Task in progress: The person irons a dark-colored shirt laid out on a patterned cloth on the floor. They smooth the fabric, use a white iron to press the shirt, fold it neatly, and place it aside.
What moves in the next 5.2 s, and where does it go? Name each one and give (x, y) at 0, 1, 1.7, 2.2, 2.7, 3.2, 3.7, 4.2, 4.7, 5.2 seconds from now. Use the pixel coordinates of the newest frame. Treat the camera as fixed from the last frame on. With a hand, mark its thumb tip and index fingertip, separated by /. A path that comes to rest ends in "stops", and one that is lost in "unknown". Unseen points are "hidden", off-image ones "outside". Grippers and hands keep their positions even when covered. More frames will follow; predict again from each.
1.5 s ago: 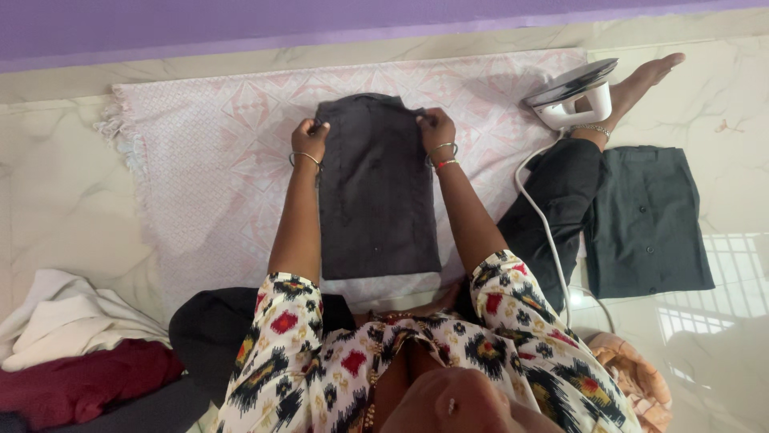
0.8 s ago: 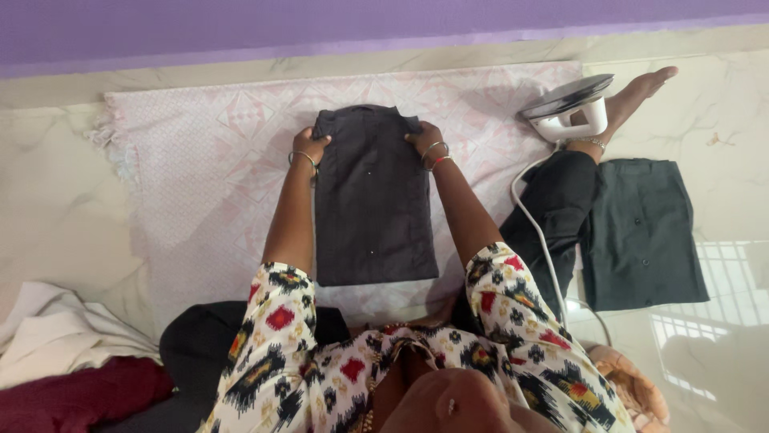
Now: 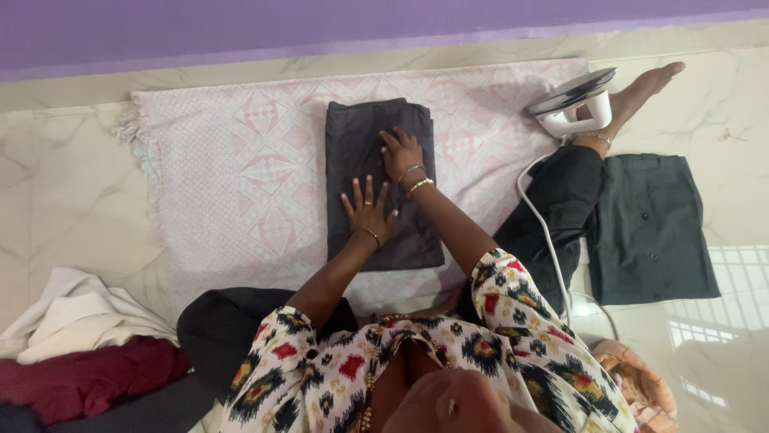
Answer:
left hand: (394, 213)/(382, 182) (400, 217)/(384, 185) (396, 214)/(381, 183) (382, 166)/(374, 147) (357, 112)/(340, 98) (328, 107)/(324, 107) (363, 175)/(358, 162) (340, 239)/(325, 223) (336, 231)/(324, 214) (348, 242)/(332, 226)
right hand: (384, 152)/(381, 135) (360, 131)/(356, 120) (353, 143)/(353, 124) (382, 254)/(378, 229) (388, 261)/(381, 234) (390, 262)/(381, 235) (391, 252)/(383, 227) (430, 212)/(436, 209) (431, 225)/(433, 223) (431, 235)/(439, 228)

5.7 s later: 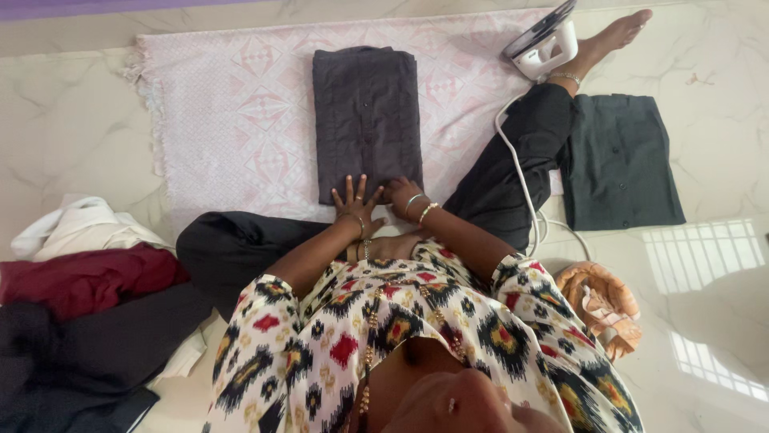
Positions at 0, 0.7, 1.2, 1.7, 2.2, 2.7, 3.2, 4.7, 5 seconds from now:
white electric iron: (542, 45) (542, 45) (546, 45) (523, 46) (397, 128) (395, 179) (393, 180) (359, 201) (365, 204)
left hand: (388, 220)/(382, 185) (390, 201)/(383, 169) (390, 206)/(384, 172) (390, 207)/(383, 173) (366, 196)/(362, 176) (320, 194)/(312, 199) (317, 200)/(310, 203) (316, 203)/(314, 210) (306, 185)/(302, 188)
right hand: (392, 206)/(385, 194) (511, 102)/(517, 91) (556, 56)/(613, 29) (525, 52)/(542, 43) (406, 131)/(403, 111) (394, 189)/(389, 167) (386, 190)/(399, 174) (338, 208)/(357, 194) (345, 212)/(363, 199)

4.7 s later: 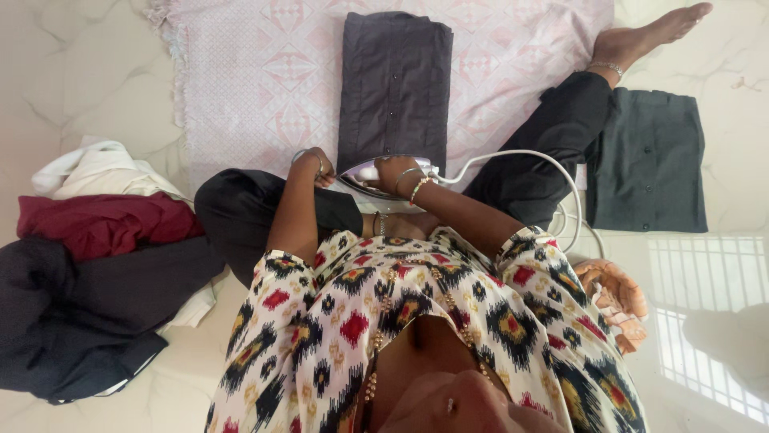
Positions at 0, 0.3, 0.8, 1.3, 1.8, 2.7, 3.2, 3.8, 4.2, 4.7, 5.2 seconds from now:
white electric iron: (383, 178) (389, 181) (417, 181) (436, 171) (437, 164) (440, 162) (437, 155) (432, 129) (431, 106) (435, 122) (426, 96)
left hand: (336, 174)/(333, 181) (328, 154)/(324, 157) (368, 161)/(363, 162) (383, 164)/(378, 139) (402, 170)/(370, 129) (402, 181)/(377, 129) (401, 179)/(389, 126) (398, 181)/(393, 130) (400, 186)/(392, 127) stops
right hand: (362, 183)/(381, 170) (369, 188)/(387, 176) (398, 189)/(418, 177) (424, 176)/(442, 164) (429, 165)/(445, 157) (428, 158)/(446, 148) (421, 151)/(445, 144) (418, 119)/(439, 117) (417, 88)/(440, 91) (432, 115)/(439, 91) (424, 81)/(431, 51)

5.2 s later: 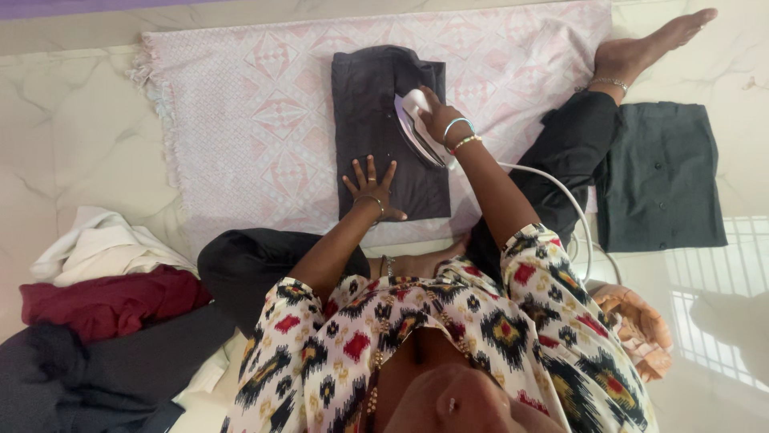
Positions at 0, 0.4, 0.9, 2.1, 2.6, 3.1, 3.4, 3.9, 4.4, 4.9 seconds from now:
white electric iron: (424, 126) (424, 141) (423, 131) (420, 118) (418, 101) (430, 124) (436, 114) (441, 102) (445, 116) (447, 128)
left hand: (405, 220)/(393, 161) (406, 222)/(394, 163) (406, 223)/(395, 164) (405, 226)/(395, 165) (404, 226)/(396, 164) (410, 200)/(393, 163) (410, 200)/(392, 164) (409, 200)/(392, 162) (409, 198)/(393, 155) (406, 188)/(388, 154)
right hand: (420, 113)/(425, 85) (419, 129)/(427, 103) (419, 116)/(427, 91) (417, 99)/(427, 74) (415, 81)/(427, 58) (432, 104)/(444, 81) (437, 92)/(455, 71) (442, 88)/(457, 62) (448, 109)/(453, 78) (452, 124)/(449, 93)

